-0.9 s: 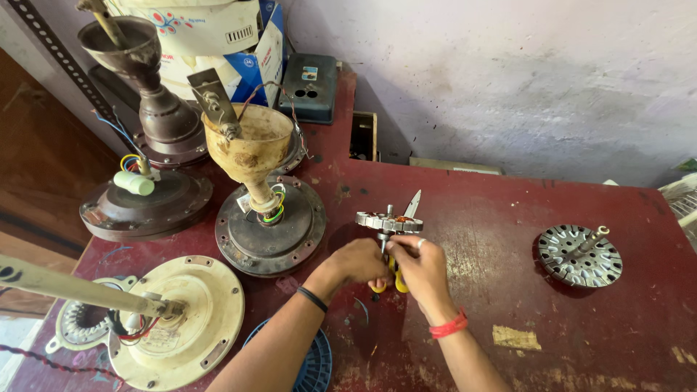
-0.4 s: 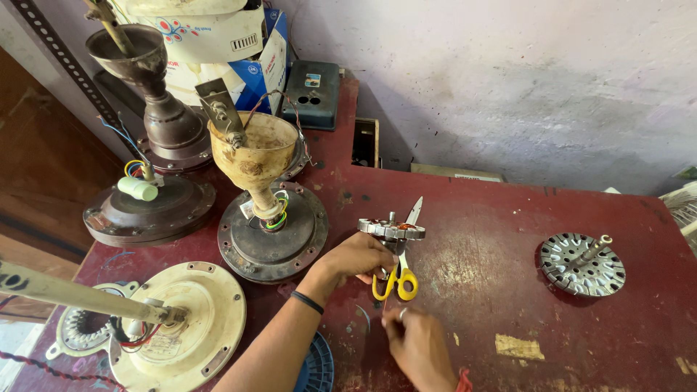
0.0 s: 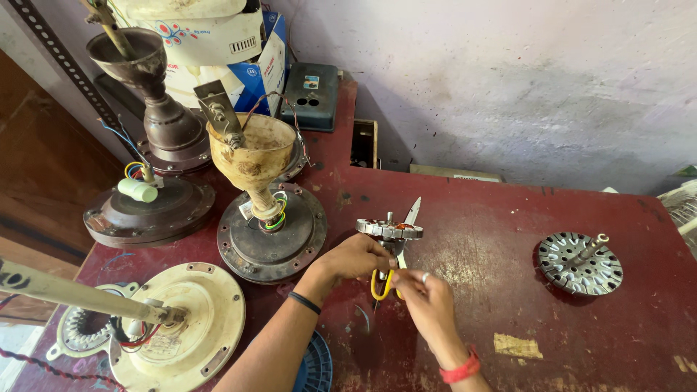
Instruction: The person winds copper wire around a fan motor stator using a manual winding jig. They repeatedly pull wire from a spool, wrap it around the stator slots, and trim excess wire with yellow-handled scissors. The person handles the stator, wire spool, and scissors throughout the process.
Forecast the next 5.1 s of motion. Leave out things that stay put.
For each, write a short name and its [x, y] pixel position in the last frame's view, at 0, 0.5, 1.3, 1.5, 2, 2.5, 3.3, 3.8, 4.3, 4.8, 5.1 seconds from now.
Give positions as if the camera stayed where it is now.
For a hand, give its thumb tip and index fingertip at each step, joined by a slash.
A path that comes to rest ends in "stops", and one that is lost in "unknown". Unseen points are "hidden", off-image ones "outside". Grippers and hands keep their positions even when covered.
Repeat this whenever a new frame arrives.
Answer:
thin copper wire: [392, 274] [392, 256] [382, 236] [371, 277] [392, 257] [386, 295] [377, 257] [376, 312] [381, 316] [384, 276] [384, 245]
left hand: [396, 264]/[394, 269] [382, 230]/[384, 215] [375, 238]/[387, 215] [373, 239]/[388, 225] [381, 241]/[391, 225] [380, 239]/[391, 227] [371, 231]/[380, 226] [372, 231]/[374, 229] [383, 244]/[388, 231] [385, 238]/[387, 226] [384, 236]/[386, 224]
right hand: [395, 279]/[395, 273] [398, 261]/[395, 256] [388, 241]/[381, 238] [373, 286]/[368, 283] [399, 264]/[395, 263] [390, 305]/[387, 303] [379, 259]/[377, 259] [377, 315]/[377, 312] [381, 321]/[383, 322] [388, 283]/[380, 280] [388, 249]/[382, 252]

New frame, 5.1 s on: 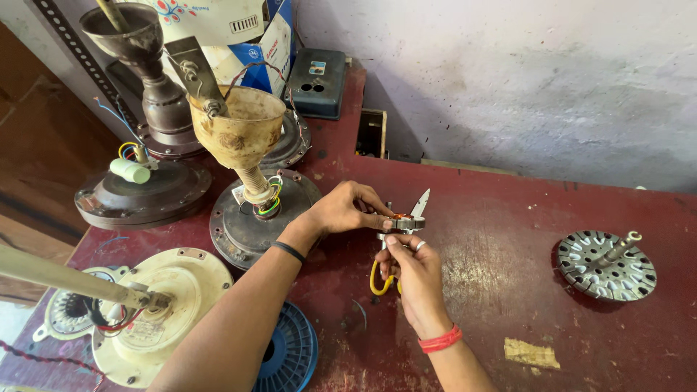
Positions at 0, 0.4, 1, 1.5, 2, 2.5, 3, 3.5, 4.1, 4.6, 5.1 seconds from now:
thin copper wire: [388, 237] [382, 315] [379, 244] [400, 236] [369, 236] [377, 293] [388, 235] [394, 330] hidden hidden hidden
left hand: [387, 228]/[391, 215] [391, 227]/[393, 217] [387, 220]/[389, 213] [387, 220]/[393, 215] [369, 220]/[389, 217] [382, 228]/[397, 216] [389, 230]/[404, 219] [391, 227]/[404, 216] [366, 240]/[370, 201] [277, 375]/[306, 306] [291, 347]/[314, 310]
right hand: [392, 242]/[385, 245] [379, 348]/[380, 356] [380, 250]/[376, 248] [401, 239]/[392, 239] [371, 241]/[362, 231] [381, 303]/[372, 302] [396, 242]/[390, 241] [398, 350]/[401, 342] outside/[322, 385] [375, 382]/[385, 382] [368, 378]/[380, 380]

